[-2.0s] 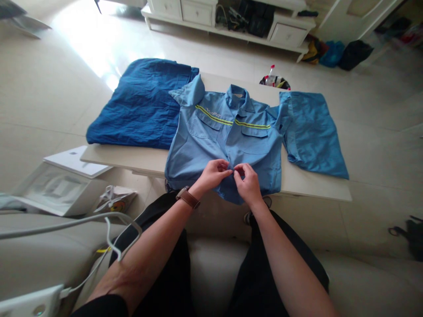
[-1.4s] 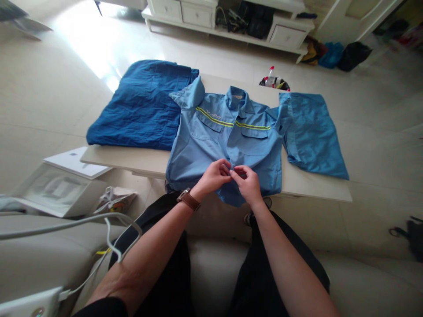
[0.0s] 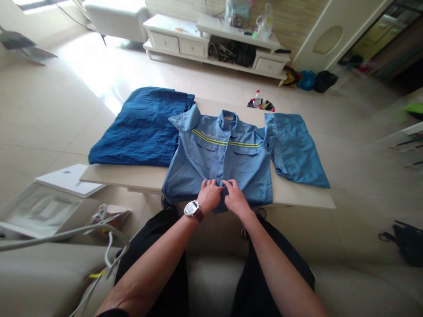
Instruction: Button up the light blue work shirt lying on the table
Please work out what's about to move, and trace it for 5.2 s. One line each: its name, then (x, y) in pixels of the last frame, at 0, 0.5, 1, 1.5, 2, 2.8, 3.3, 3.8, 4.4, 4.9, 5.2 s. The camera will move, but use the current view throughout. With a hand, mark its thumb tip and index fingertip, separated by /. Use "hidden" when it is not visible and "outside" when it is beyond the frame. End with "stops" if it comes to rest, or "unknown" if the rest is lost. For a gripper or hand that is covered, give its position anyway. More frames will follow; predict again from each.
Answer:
left hand: (219, 193)/(223, 190) (216, 184)/(219, 186) (220, 177)/(221, 179) (226, 170)/(228, 169) (227, 172)/(228, 169) (232, 172)/(230, 174) (229, 171)/(229, 175) (228, 172)/(230, 176) (227, 174)/(225, 178) stops
right hand: (230, 196)/(222, 182) (225, 190)/(221, 183) (225, 182)/(219, 183) (236, 175)/(234, 171) (233, 174)/(232, 173) (232, 172)/(228, 174) (232, 171)/(228, 172) (232, 174)/(229, 175) stops

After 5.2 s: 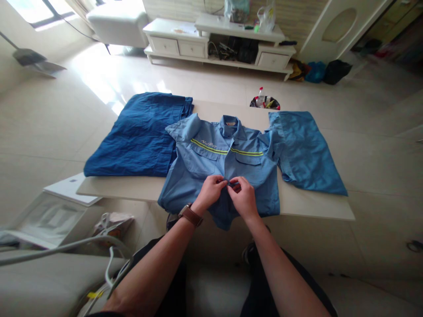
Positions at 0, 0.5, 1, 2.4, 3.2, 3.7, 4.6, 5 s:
light blue work shirt with yellow stripes: (226, 170) (227, 171) (228, 172) (228, 179) (231, 180) (231, 178) (232, 181) (232, 182)
left hand: (228, 182)/(223, 187) (228, 187)/(228, 177) (226, 191)/(231, 181) (224, 202)/(229, 201) (230, 182)/(232, 182) (231, 175)/(233, 174) (235, 180)/(237, 180) (236, 180)/(237, 185)
right hand: (229, 186)/(229, 185) (232, 184)/(229, 185) (232, 184)/(232, 188) (230, 197)/(225, 187) (243, 194)/(235, 185) (241, 182)/(238, 178) stops

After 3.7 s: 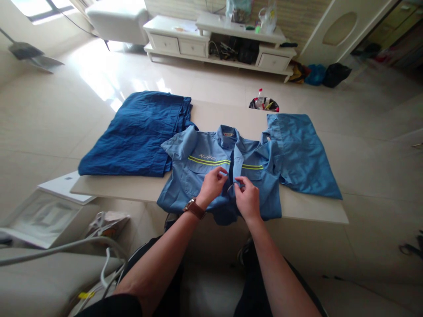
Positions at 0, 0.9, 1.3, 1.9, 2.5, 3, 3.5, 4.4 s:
left hand: (226, 177)/(229, 176) (230, 182)/(233, 182) (232, 182)/(232, 187) (232, 183)/(231, 190) (229, 182)/(231, 188) (230, 181)/(230, 188) (230, 190)/(234, 187) (229, 182)/(230, 176)

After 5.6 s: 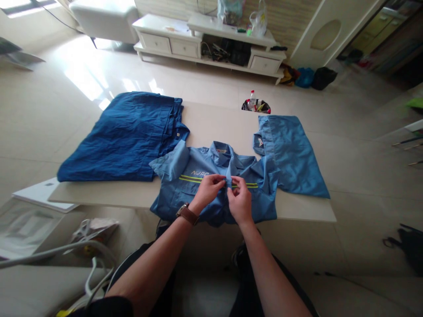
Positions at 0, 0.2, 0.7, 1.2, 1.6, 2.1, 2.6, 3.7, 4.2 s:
left hand: (227, 183)/(228, 179) (226, 183)/(228, 179) (221, 182)/(225, 178) (224, 183)/(227, 182) (223, 183)/(228, 184) (231, 186)/(228, 193) (226, 185)/(224, 191) (225, 184)/(225, 181) (225, 188)/(224, 181)
right hand: (229, 189)/(230, 178) (230, 189)/(229, 179) (230, 189)/(228, 180) (229, 190)/(227, 180) (228, 188)/(225, 180) (230, 189)/(227, 181) (230, 188)/(226, 182) (229, 188)/(225, 187) (228, 189)/(225, 187)

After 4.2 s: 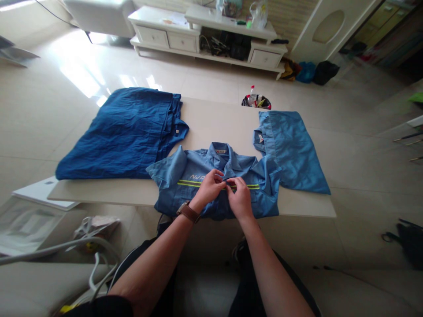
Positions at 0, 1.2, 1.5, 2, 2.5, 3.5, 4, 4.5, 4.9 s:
light blue work shirt with yellow stripes: (221, 195) (217, 194) (216, 191) (215, 179) (219, 181) (218, 176) (219, 177) (220, 179) (222, 180)
left hand: (225, 184)/(223, 177) (214, 183)/(212, 171) (213, 180)/(211, 168) (211, 144)/(209, 141) (206, 131)/(207, 130) (214, 134)/(218, 134) (214, 154)/(215, 151) (211, 137)/(216, 130) (208, 134)/(211, 127)
right hand: (228, 185)/(225, 183) (220, 192)/(220, 183) (220, 190)/(219, 180) (226, 154)/(226, 160) (237, 134)/(234, 132) (229, 151)/(224, 150) (237, 149)/(232, 150) (233, 138)/(234, 138) (233, 131)/(231, 130)

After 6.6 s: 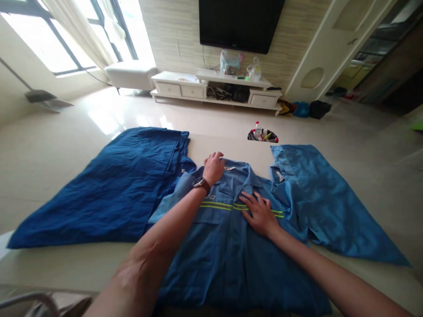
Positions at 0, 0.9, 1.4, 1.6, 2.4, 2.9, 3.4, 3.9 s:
light blue work shirt with yellow stripes: (233, 227) (230, 232) (227, 230) (226, 231) (230, 227) (235, 232) (231, 231) (231, 230)
left hand: (222, 160)/(224, 157) (199, 236)/(202, 228) (174, 198)/(177, 190) (201, 192)/(202, 177) (209, 193)/(207, 179) (209, 193)/(207, 179) (208, 193)/(205, 176) (206, 190)/(200, 176)
right hand: (242, 209)/(238, 198) (242, 209)/(238, 197) (242, 207)/(238, 196) (241, 206)/(237, 195) (294, 204)/(302, 200) (304, 218)/(297, 203) (274, 221)/(270, 206) (274, 221)/(270, 205)

